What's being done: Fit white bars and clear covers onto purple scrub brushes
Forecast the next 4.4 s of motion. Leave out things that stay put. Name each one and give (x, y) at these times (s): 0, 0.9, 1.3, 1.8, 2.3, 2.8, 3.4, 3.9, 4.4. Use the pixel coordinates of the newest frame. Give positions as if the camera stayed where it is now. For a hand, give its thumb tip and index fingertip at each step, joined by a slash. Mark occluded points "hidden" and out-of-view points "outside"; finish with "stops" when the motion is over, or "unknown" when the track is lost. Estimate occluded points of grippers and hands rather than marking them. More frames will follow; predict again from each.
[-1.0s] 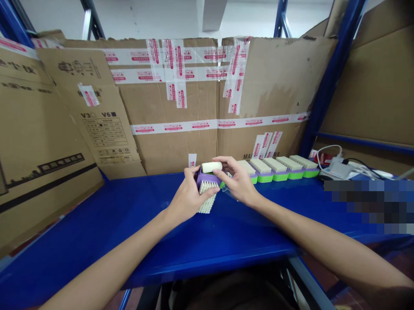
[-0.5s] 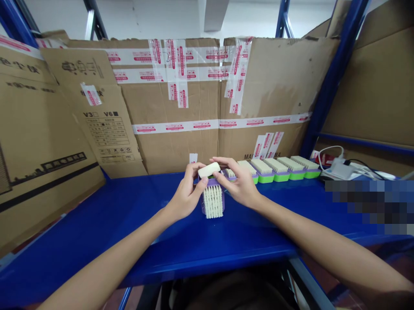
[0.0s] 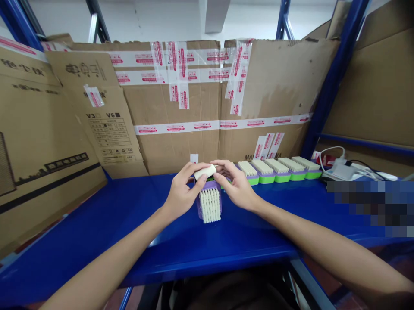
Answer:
left hand: (206, 176)/(210, 168) (204, 177)/(209, 165) (204, 176)/(208, 167) (206, 179)/(209, 168) (206, 179)/(207, 164) (208, 179)/(201, 168) (212, 183)/(211, 173) (214, 182)/(210, 181) (215, 182)/(207, 182)
right hand: (214, 175)/(210, 165) (212, 174)/(214, 176) (212, 177)/(215, 175) (211, 181)/(220, 177) (214, 177)/(217, 178) (214, 180)/(211, 169) stops

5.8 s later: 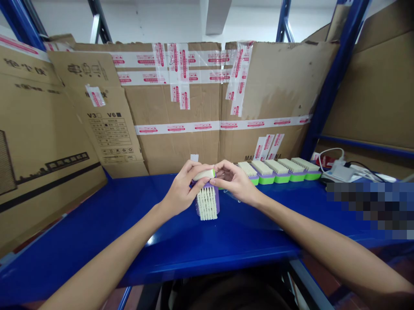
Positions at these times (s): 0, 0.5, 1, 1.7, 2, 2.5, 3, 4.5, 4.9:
left hand: (206, 178)/(213, 167) (207, 177)/(214, 168) (208, 179)/(212, 168) (209, 180)/(211, 169) (209, 179)/(211, 170) (209, 178)/(210, 171) (209, 178)/(211, 171) (206, 178)/(203, 173) (205, 178)/(204, 169)

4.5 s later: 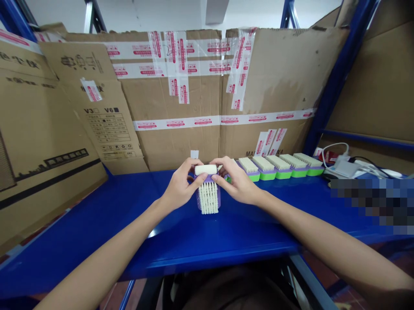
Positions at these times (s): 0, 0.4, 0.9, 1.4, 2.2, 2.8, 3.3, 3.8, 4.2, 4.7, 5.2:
left hand: (206, 174)/(203, 170) (205, 174)/(203, 165) (205, 173)/(204, 172) (206, 173)/(199, 178) (197, 168)/(205, 171) (192, 161)/(210, 173) (191, 157)/(212, 172) (194, 163)/(206, 166) (199, 167)/(207, 165) (201, 168)/(208, 166) (202, 171)/(204, 157)
right hand: (213, 177)/(210, 168) (213, 178)/(211, 164) (216, 175)/(214, 168) (221, 183)/(223, 183) (221, 167)/(216, 170) (224, 161)/(220, 161) (222, 162)/(224, 161) (220, 165)/(225, 164) (219, 167)/(218, 162) (219, 163)/(222, 172) (221, 165)/(223, 156)

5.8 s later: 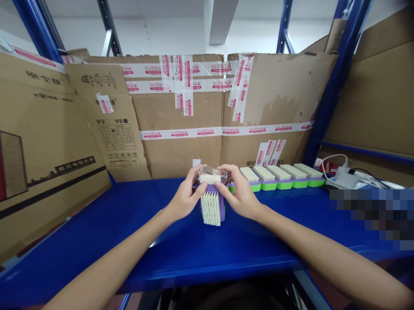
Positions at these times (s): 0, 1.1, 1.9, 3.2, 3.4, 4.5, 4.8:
purple scrub brush: (212, 205) (213, 205) (213, 205) (212, 198) stops
left hand: (206, 183)/(206, 167) (207, 184)/(206, 167) (207, 184)/(205, 171) (204, 181)/(205, 166) (205, 181)/(205, 166) (206, 199)/(208, 165) (206, 196)/(208, 165)

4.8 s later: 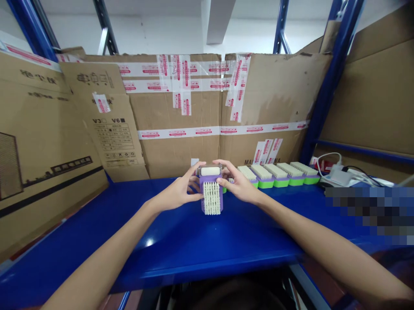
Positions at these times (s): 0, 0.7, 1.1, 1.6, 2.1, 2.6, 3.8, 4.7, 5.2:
left hand: (204, 195)/(206, 164) (202, 177)/(200, 167) (199, 175)/(201, 167) (201, 177)/(202, 167) (202, 179)/(202, 167) (203, 178)/(203, 166) (202, 180)/(203, 166) (204, 182)/(203, 163) (206, 182)/(210, 178)

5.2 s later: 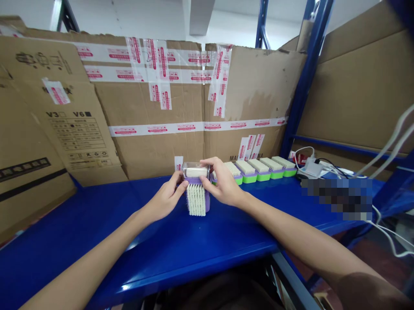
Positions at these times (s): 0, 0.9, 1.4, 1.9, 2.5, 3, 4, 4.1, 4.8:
purple scrub brush: (197, 196) (186, 182) (187, 183) (183, 177) (182, 180) (183, 179) (176, 175) (176, 174) (171, 171)
white bar: (196, 172) (202, 172) (201, 173) (194, 173) (194, 173) (199, 176) (191, 171) (191, 170) (185, 164)
clear plastic cover: (196, 170) (203, 169) (203, 167) (209, 163) (208, 165) (206, 166) (204, 168) (206, 171) (207, 170)
left hand: (188, 181)/(193, 176) (185, 191)/(187, 166) (190, 194)/(188, 164) (184, 184)/(185, 159) (191, 191)/(182, 164) (183, 185)/(184, 165) (177, 180)/(177, 162) (177, 180)/(177, 162) (177, 178)/(172, 158)
right hand: (202, 177)/(200, 164) (198, 179)/(199, 173) (199, 176)/(201, 172) (202, 173)/(203, 163) (200, 175)/(204, 165) (199, 175)/(203, 165) (199, 177)/(201, 167) (196, 180)/(199, 170) (208, 173)/(205, 163)

